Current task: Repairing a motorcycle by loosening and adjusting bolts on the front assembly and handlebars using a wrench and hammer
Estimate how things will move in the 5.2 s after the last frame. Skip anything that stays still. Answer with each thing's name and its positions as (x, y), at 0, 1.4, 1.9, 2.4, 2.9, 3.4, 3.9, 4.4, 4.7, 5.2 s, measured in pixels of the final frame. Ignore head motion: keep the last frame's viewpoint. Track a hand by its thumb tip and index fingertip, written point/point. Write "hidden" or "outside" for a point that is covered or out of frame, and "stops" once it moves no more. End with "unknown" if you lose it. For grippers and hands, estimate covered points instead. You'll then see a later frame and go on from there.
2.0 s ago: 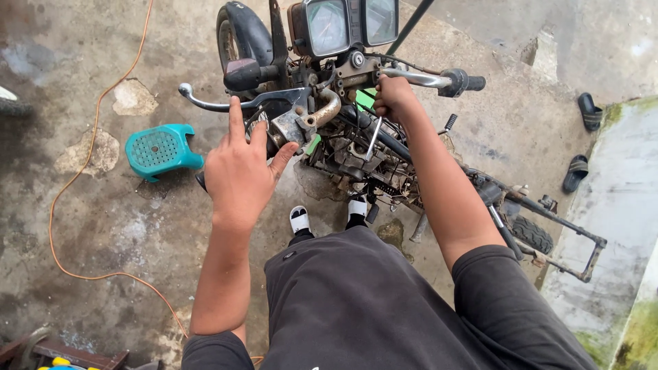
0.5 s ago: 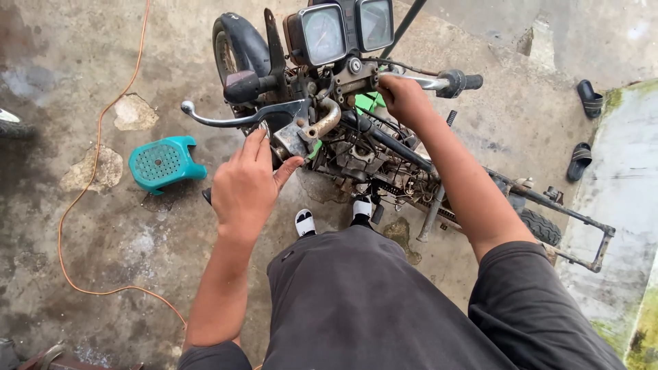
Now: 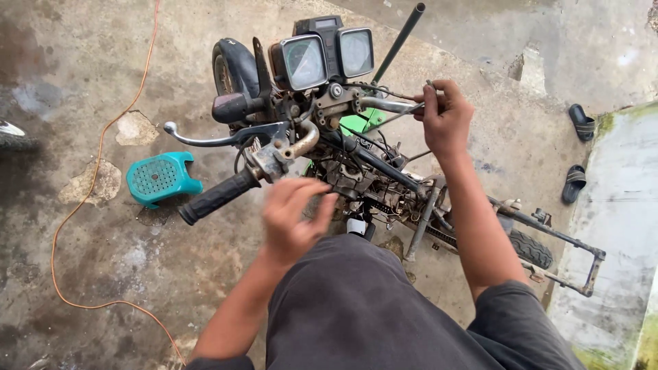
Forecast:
silver L-shaped socket wrench: (392, 118) (400, 109) (407, 105) (404, 106) (407, 108) (382, 147) (355, 138) (360, 151) (366, 146) (381, 134)
left hand: (334, 197)/(328, 190) (382, 115)/(372, 103) (385, 108)/(390, 104) (387, 109)/(393, 107) (393, 112)/(390, 111) (385, 165)/(386, 158) (344, 150)/(345, 147) (355, 177)/(358, 176) (371, 177)/(372, 170) (360, 112)/(362, 118)
right hand: (428, 87)/(426, 88) (419, 108)/(424, 112) (412, 130)/(417, 110) (392, 105)/(393, 107) (404, 106)/(407, 103) (392, 127)/(392, 122) (366, 110)/(362, 121) (362, 111)/(362, 113) (361, 113)/(365, 111) (399, 153)/(397, 157)

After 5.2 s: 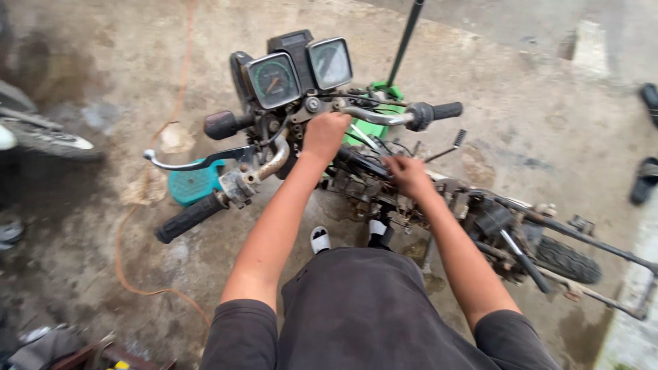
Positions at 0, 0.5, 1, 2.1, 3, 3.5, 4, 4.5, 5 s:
silver L-shaped socket wrench: (367, 141) (372, 140) (342, 158) (377, 132) (333, 153) (378, 132) (376, 140) (330, 150) (323, 150)
right hand: (387, 159)/(387, 163) (397, 164)/(396, 166) (334, 192)/(330, 191) (402, 144)/(408, 141) (306, 185)/(306, 186) (409, 145)/(409, 138) (398, 165)/(402, 163) (307, 180)/(303, 184) (288, 171)/(287, 175)

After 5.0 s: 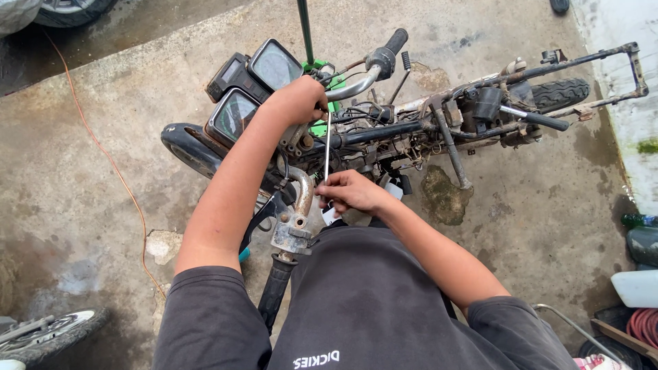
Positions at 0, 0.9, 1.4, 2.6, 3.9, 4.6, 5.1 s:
silver L-shaped socket wrench: (328, 150) (358, 94) (350, 136) (362, 102) (344, 140) (328, 145) (354, 102)
right hand: (318, 190)/(318, 194) (389, 89)/(389, 81) (369, 172)/(371, 174) (394, 97)/(394, 95) (357, 178)/(354, 179) (325, 182)/(326, 190) (383, 91)/(377, 95)

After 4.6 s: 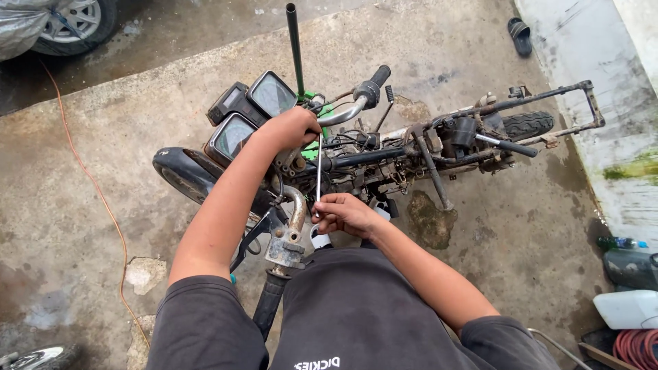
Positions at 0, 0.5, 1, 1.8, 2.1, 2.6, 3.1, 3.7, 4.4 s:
silver L-shaped socket wrench: (319, 170) (343, 131) (342, 126) (321, 167) (335, 161) (339, 126) (342, 126) (344, 128) (345, 146)
right hand: (315, 204)/(317, 212) (368, 122)/(363, 125) (365, 122)/(359, 127) (318, 197)/(313, 197) (351, 193)/(350, 195) (361, 111)/(361, 111) (364, 117)/(364, 116) (368, 120)/(366, 120) (373, 161)/(372, 166)

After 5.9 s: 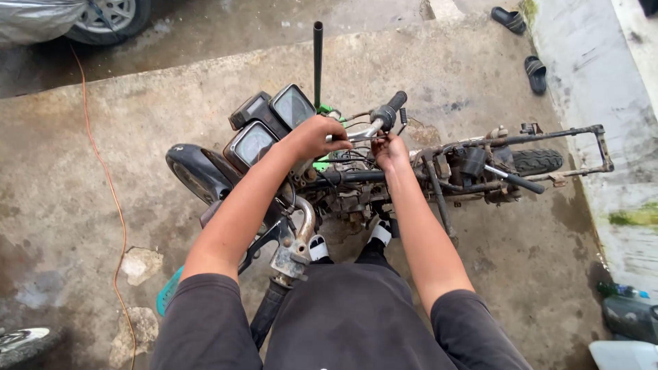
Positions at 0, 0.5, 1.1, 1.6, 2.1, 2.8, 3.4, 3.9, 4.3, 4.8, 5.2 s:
silver L-shaped socket wrench: (361, 139) (360, 170) (334, 180) (360, 166) (358, 146) (365, 152) (343, 175) (326, 176) (352, 160) (360, 145) (344, 185)
left hand: (352, 148)/(344, 143) (338, 147)/(335, 144) (334, 149)/(338, 147) (335, 154)/(333, 149) (343, 157)/(332, 150) (338, 154)/(343, 140) (333, 147)/(335, 147) (327, 147)/(330, 148) (328, 148)/(328, 148) (349, 141)/(347, 139) (333, 151)/(333, 151)
right hand: (387, 132)/(379, 130) (384, 193)/(379, 196) (327, 209)/(327, 213) (385, 186)/(380, 191) (383, 136)/(381, 136) (404, 166)/(397, 165) (353, 204)/(347, 203) (316, 204)/(312, 209) (373, 182)/(373, 180) (358, 150)/(358, 145) (344, 194)/(342, 191)

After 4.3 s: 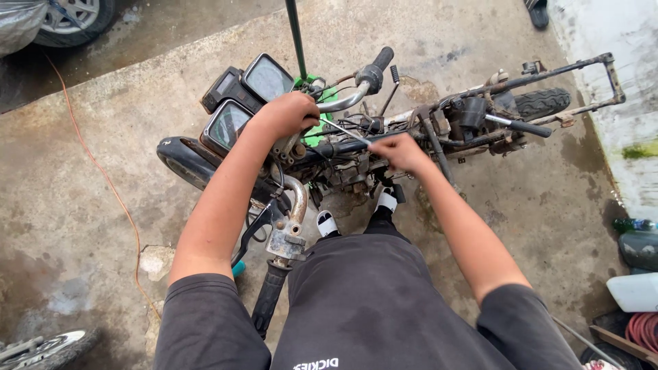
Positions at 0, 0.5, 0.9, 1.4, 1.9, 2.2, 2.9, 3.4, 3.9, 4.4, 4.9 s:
silver L-shaped socket wrench: (344, 131) (350, 114) (339, 159) (292, 79) (243, 68) (223, 85) (273, 105) (278, 109) (278, 109) (286, 117) (275, 118)
left hand: (318, 122)/(317, 122) (337, 110)/(334, 108) (323, 124)/(323, 124) (259, 74)/(262, 76) (199, 87)/(199, 90) (186, 114)/(184, 116) (260, 135)/(261, 135) (263, 147)/(264, 146) (266, 146)/(265, 147) (279, 163)/(277, 162) (270, 167)/(270, 164)
right hand: (369, 150)/(370, 149) (350, 119)/(348, 114) (339, 168)/(338, 165) (302, 121)/(313, 128) (317, 125)/(309, 113) (308, 126)/(312, 114) (298, 127)/(309, 118) (303, 125)/(307, 116) (307, 126)/(304, 116) (305, 124)/(311, 116) (306, 121)/(307, 120)

